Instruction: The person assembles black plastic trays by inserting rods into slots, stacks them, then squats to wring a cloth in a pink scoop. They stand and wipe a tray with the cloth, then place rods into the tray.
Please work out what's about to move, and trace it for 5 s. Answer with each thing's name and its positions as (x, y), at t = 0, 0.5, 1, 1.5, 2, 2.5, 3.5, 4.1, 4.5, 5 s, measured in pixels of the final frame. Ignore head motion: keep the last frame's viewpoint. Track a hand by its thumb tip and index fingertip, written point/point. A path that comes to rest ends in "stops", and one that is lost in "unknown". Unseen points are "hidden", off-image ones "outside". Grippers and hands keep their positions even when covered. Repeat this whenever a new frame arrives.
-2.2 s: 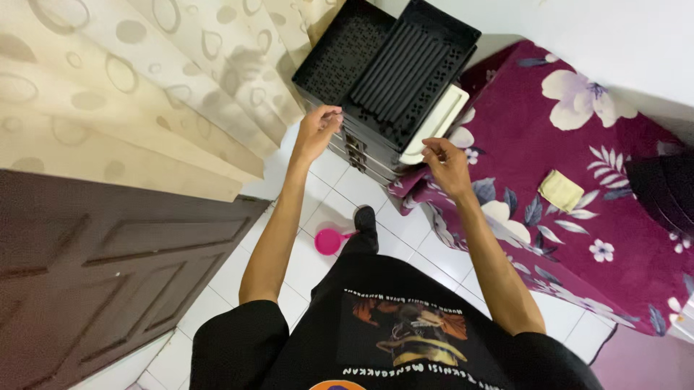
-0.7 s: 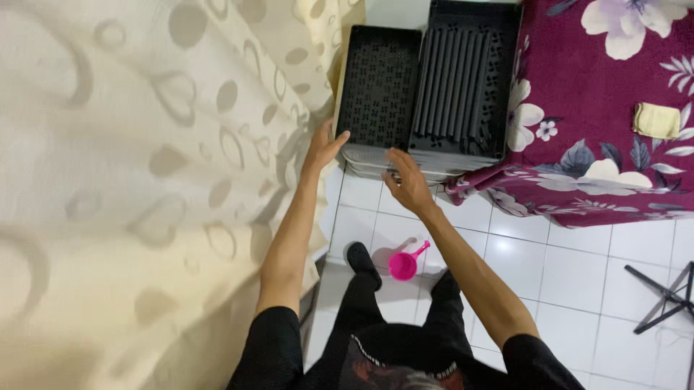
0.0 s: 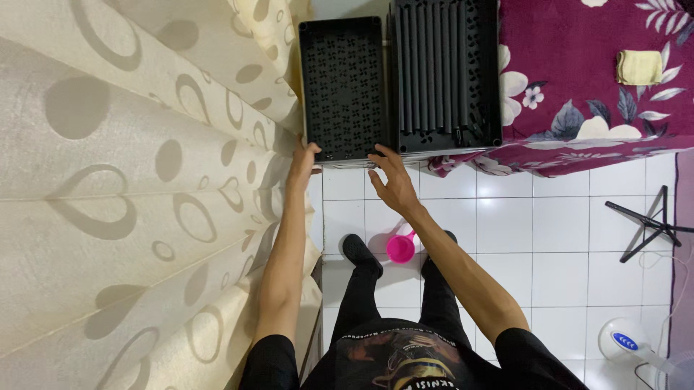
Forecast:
black perforated rectangular tray: (345, 90) (339, 118) (337, 151) (419, 237) (554, 252) (606, 301) outside outside outside outside
left hand: (317, 149)/(302, 132) (313, 176)/(306, 150) (314, 223)/(298, 185) (395, 295)/(357, 251) (520, 316)/(473, 257) (559, 349)/(525, 288) outside/(662, 160) (688, 84)/(616, 60) (593, 14)/outside outside
right hand: (369, 173)/(370, 156) (374, 164)/(384, 151) (384, 207)/(387, 164) (496, 283)/(478, 214) (619, 303)/(603, 234) (664, 332)/(647, 290) outside (682, 87)/outside (598, 33)/(624, 31) (581, 19)/(593, 33)

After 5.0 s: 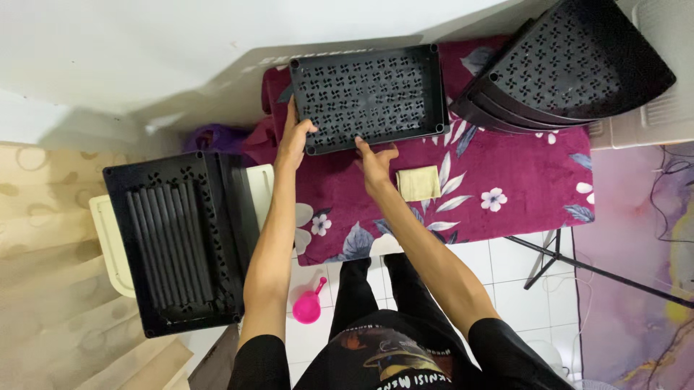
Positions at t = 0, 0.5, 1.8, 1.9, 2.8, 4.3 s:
black perforated rectangular tray: (369, 99) (361, 94) (377, 223) (373, 223) (376, 219) (439, 300)
pale yellow cloth: (419, 183) (419, 183) (419, 183) (419, 183) (425, 182) (517, 242)
left hand: (312, 130)/(301, 92) (305, 127)/(288, 91) (339, 261)/(310, 235) (352, 267)/(321, 237) (354, 271)/(328, 236) (406, 363)/(378, 320)
right hand: (358, 141)/(387, 140) (439, 153)/(444, 144) (448, 251)/(431, 242) (439, 254)/(421, 246) (426, 182)/(426, 169) (511, 262)/(528, 235)

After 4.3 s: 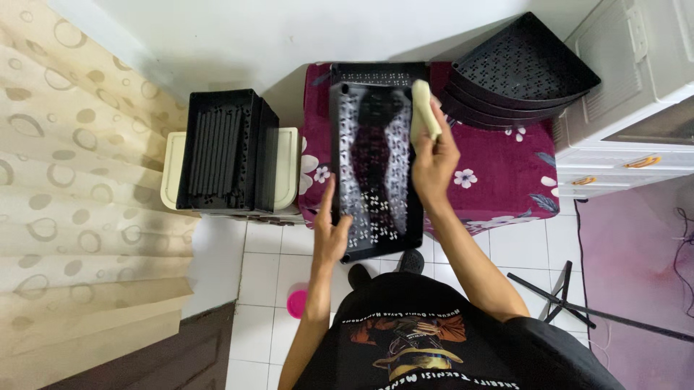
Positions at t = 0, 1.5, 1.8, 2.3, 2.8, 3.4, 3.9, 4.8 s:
black perforated rectangular tray: (377, 170) (358, 156) (362, 145) (357, 125) (379, 131) (413, 162) (397, 153) (378, 156)
pale yellow cloth: (423, 112) (393, 174) (397, 197) (390, 206) (391, 211) (434, 108) (371, 189) (409, 146)
left hand: (348, 219)/(333, 177) (342, 211)/(317, 180) (346, 197)/(323, 172) (338, 185)/(314, 161) (357, 182)/(337, 158) (378, 205)/(364, 176) (357, 195)/(343, 168) (352, 198)/(337, 172)
right hand: (422, 133)/(430, 107) (406, 205)/(389, 177) (402, 224)/(392, 198) (421, 219)/(393, 208) (409, 227)/(395, 218) (421, 136)/(425, 102) (384, 225)/(359, 203) (419, 178)/(403, 145)

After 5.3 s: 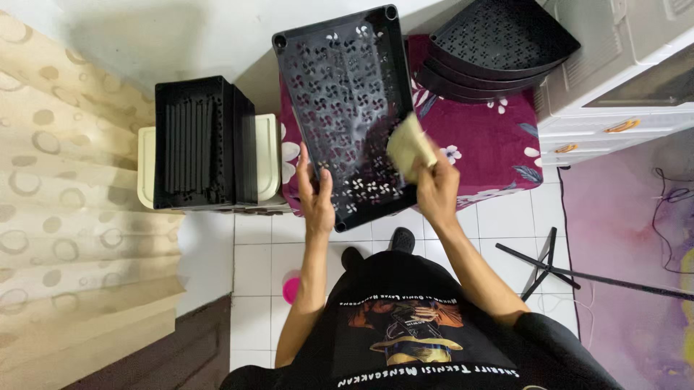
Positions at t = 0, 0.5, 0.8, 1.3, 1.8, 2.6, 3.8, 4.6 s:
black perforated rectangular tray: (348, 116) (402, 139) (353, 119) (400, 141) (342, 109) (360, 120) (354, 121) (342, 116)
pale yellow cloth: (410, 147) (362, 96) (357, 186) (415, 91) (390, 174) (401, 178) (449, 97) (345, 192)
left hand: (326, 171)/(306, 146) (359, 187)/(345, 157) (326, 175)/(306, 150) (362, 191)/(345, 162) (328, 177)/(303, 153) (336, 174)/(316, 151) (332, 172)/(311, 147) (315, 173)/(295, 149)
right hand: (421, 167)/(414, 138) (373, 140)/(351, 103) (377, 216)/(349, 194) (418, 127)/(404, 97) (406, 207)/(385, 184) (423, 177)/(407, 161) (451, 121)/(462, 91) (359, 222)/(333, 205)

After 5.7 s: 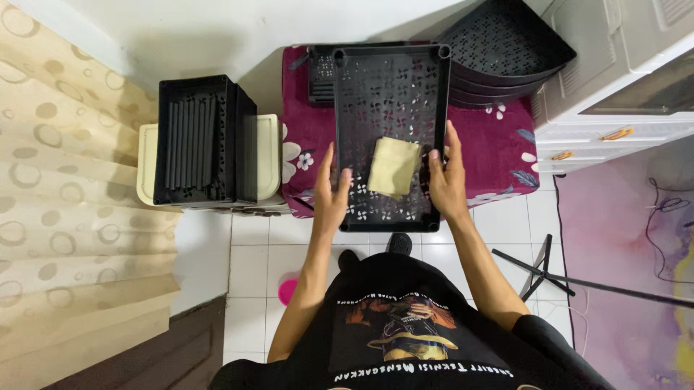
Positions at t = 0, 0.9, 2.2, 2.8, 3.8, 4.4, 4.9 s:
black perforated rectangular tray: (390, 135) (393, 137) (364, 141) (382, 109) (366, 144) (375, 140) (377, 143)
pale yellow cloth: (394, 167) (325, 106) (313, 148) (356, 201) (346, 60) (420, 100) (396, 111)
left hand: (350, 170)/(328, 142) (325, 114)/(318, 102) (320, 177)/(325, 151) (366, 214)/(370, 203) (368, 82)/(358, 52) (426, 125)/(428, 84) (378, 124)/(382, 87)
right hand: (432, 151)/(449, 120) (438, 149)/(456, 117) (411, 147)/(422, 117) (432, 122)/(444, 94) (415, 155)/(421, 126) (428, 148)/(439, 121) (432, 147)/(436, 123)

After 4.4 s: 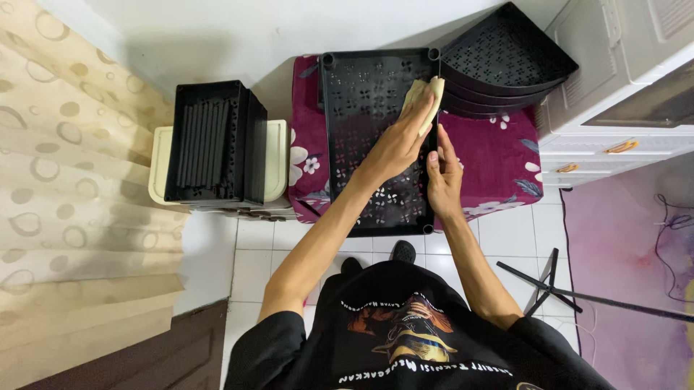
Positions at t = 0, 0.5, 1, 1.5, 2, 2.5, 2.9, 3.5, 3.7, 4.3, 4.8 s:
black perforated rectangular tray: (378, 141) (381, 145) (401, 125) (395, 135) (384, 132) (402, 110) (372, 135) (371, 130) (380, 123) (380, 124) (381, 141)
pale yellow cloth: (423, 103) (400, 113) (374, 132) (395, 140) (347, 105) (376, 191) (341, 57) (400, 96) (401, 135) (402, 161) (388, 175)
left hand: (429, 128)/(430, 88) (382, 125)/(386, 89) (375, 154)/(388, 127) (371, 150)/(374, 117) (348, 133)/(360, 105) (376, 213)/(390, 190) (350, 84)/(353, 48) (404, 128)/(421, 98) (409, 171)/(422, 145) (343, 146)/(321, 118) (351, 161)/(334, 134)
right hand: (430, 150)/(441, 124) (434, 151)/(439, 128) (449, 141)/(461, 117) (447, 142)/(454, 118) (438, 143)/(445, 119) (458, 126)/(465, 102) (429, 140)/(434, 115) (430, 137)/(432, 114) (439, 135)/(440, 113) (434, 132)/(438, 107) (397, 177)/(394, 143)

